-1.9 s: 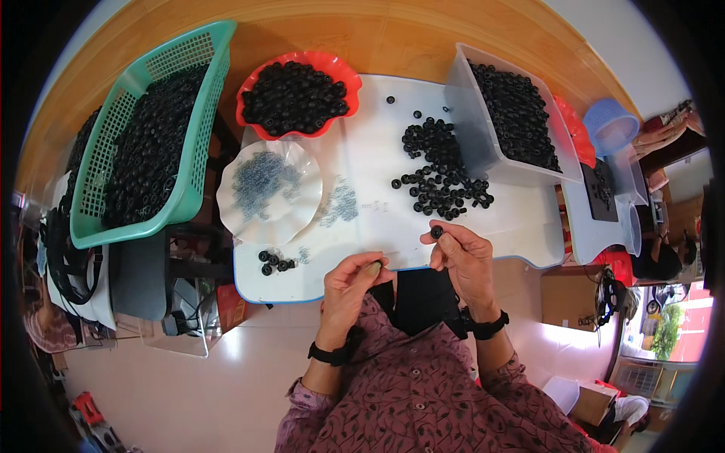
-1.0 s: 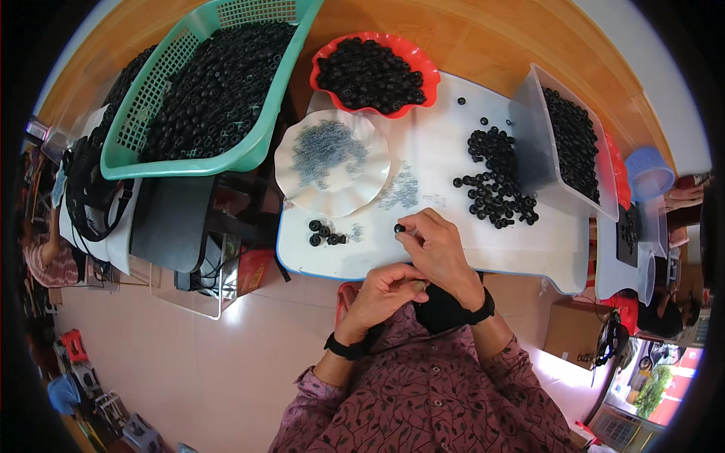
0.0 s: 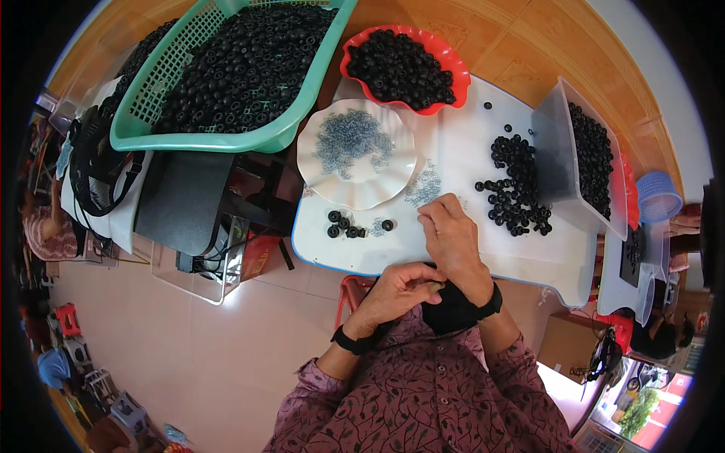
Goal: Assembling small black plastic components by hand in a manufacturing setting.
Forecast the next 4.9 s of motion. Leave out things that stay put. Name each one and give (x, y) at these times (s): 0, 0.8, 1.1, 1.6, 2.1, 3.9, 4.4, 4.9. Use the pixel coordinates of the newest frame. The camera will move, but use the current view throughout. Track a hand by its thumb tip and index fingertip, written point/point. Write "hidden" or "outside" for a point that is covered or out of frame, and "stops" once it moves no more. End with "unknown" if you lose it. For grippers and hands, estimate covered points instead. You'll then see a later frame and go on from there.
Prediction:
round black plastic bead: hidden hidden hidden hidden hidden (466, 254) (475, 261) (484, 269)
small metal spring: hidden hidden hidden (453, 258) (473, 254) hidden (492, 270) (493, 273)
left hand: (435, 289)/(443, 280) (434, 287)/(442, 279) (435, 286)/(442, 280) (442, 262)/(450, 250) (460, 257)/(466, 246) (457, 253)/(468, 243) (468, 266)/(475, 249) (480, 277)/(483, 257)
right hand: (424, 220)/(422, 213) (416, 220)/(415, 212) (422, 218)/(424, 214) (463, 256)/(466, 252) (481, 252)/(482, 242) unknown

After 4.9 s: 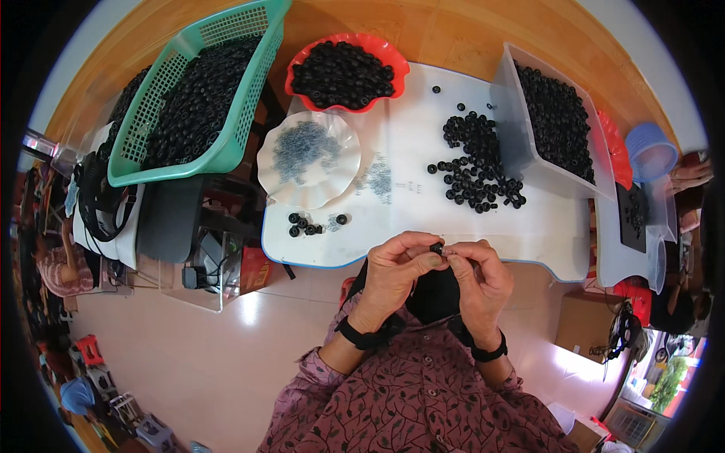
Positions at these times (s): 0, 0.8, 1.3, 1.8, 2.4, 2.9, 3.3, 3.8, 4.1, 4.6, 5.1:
round black plastic bead: (436, 248) (446, 265) (446, 296) (446, 314) (448, 303) (446, 301) (439, 274) (433, 268) (433, 266) (421, 257) (422, 253)
left hand: (433, 258)/(434, 236) (442, 272)/(444, 256) (441, 299)/(441, 280) (436, 313)/(443, 294) (436, 305)/(447, 294) (434, 305)/(443, 290) (430, 270)/(443, 266) (418, 260)/(436, 255) (416, 257)/(434, 252) (408, 249)/(425, 245) (410, 245)/(425, 241)
right hand: (452, 257)/(455, 250) (458, 264)/(460, 259) (453, 307)/(455, 313) (445, 332)/(447, 343) (445, 320)/(446, 326) (443, 319)/(441, 327) (450, 286)/(454, 279) (454, 275)/(456, 268) (452, 272)/(454, 266) (449, 236)/(451, 232) (457, 226)/(459, 223)

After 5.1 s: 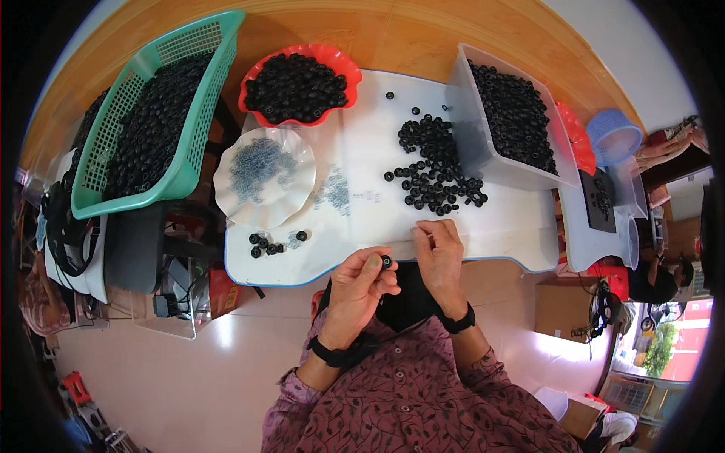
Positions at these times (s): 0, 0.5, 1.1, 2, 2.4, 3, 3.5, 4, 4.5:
round black plastic bead: (386, 262) (388, 260) (405, 263) (410, 269) (407, 266) (428, 258) (412, 254) stops
small black plastic plunger: (455, 207) (460, 206) (437, 241) (421, 261) (432, 258) (447, 252) (425, 252) (418, 252) (419, 255)
left hand: (374, 255)/(389, 250) (377, 254)/(392, 249) (392, 257)/(408, 249) (396, 265)/(412, 258) (397, 262)/(409, 256) (417, 252)/(429, 250) (398, 249)/(414, 245) stops
right hand: (420, 231)/(421, 228) (463, 212)/(463, 205) (441, 245)/(441, 236) (429, 261)/(428, 247) (425, 269)/(428, 259) (444, 260)/(441, 252) (428, 257)/(424, 250) (421, 259)/(420, 249) (422, 261)/(422, 252)

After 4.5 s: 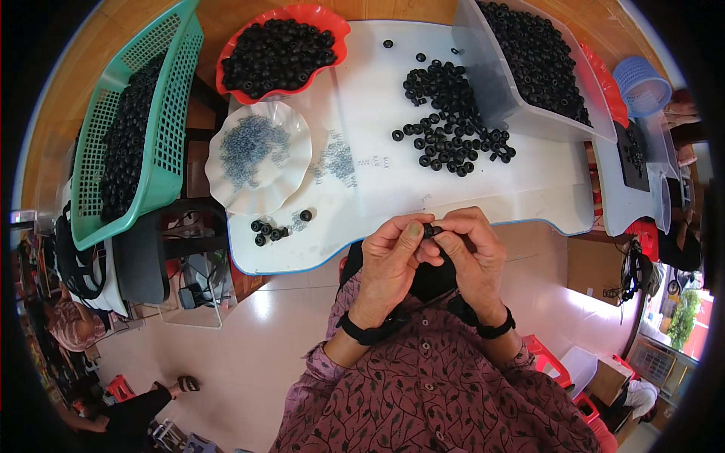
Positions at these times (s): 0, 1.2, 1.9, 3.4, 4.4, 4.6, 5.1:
round black plastic bead: (427, 231) (426, 236) (426, 237) (418, 243) hidden hidden (397, 246)
left hand: (414, 225)/(429, 216) (410, 229)/(428, 222) (412, 234)/(425, 222) (408, 246)/(414, 230) (414, 249)/(416, 237) (415, 250)/(416, 236) (395, 247)/(402, 233)
right hand: (442, 234)/(442, 224) (444, 240)/(442, 232) (441, 241)/(442, 231) (429, 248)/(430, 238) (422, 257)/(423, 242) (422, 258)/(421, 241) (429, 247)/(428, 240)

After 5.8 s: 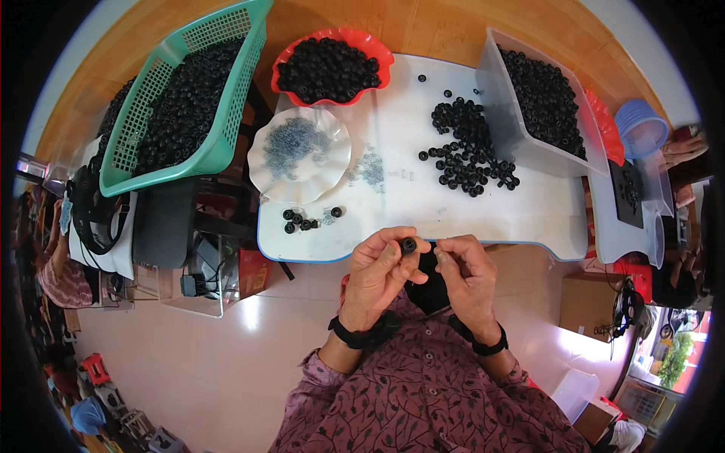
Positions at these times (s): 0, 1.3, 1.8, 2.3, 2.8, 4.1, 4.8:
small metal spring: hidden hidden hidden (441, 219) hidden (441, 236) (432, 241)
left hand: (391, 240)/(412, 229) (388, 238)/(397, 231) (403, 237)/(407, 233) (431, 213)/(432, 210) (444, 190)/(440, 177) (418, 236)/(424, 221) (414, 241)/(423, 228)
right hand: (444, 255)/(443, 245) (450, 112)/(452, 104) (451, 221)/(450, 210) (452, 219)/(452, 216) (450, 226)/(448, 214) (451, 240)/(452, 230) (439, 246)/(442, 238)

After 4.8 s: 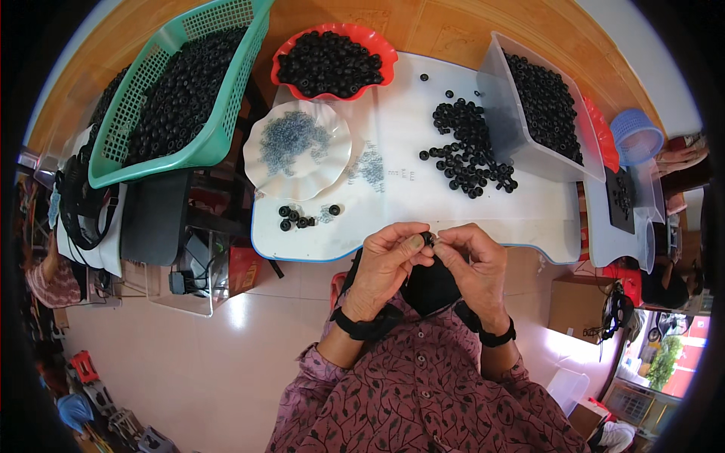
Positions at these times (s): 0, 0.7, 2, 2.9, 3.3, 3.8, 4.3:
round black plastic bead: (427, 239) (426, 249) (409, 245) (412, 243) (412, 244) (411, 242) (414, 232)
small black plastic plunger: hidden hidden hidden hidden hidden (455, 171) (441, 216)
left hand: (415, 240)/(424, 227) (418, 250)/(426, 242) (400, 243)/(410, 235) (403, 243)/(413, 234) (403, 242)/(412, 233) (402, 241)/(412, 231) (403, 233)/(414, 222)
right hand: (441, 245)/(444, 237) (436, 251)/(437, 237) (460, 179)/(456, 166) (470, 149)/(469, 147) (466, 147)/(466, 145) (460, 173)/(457, 166) (447, 220)/(439, 208)

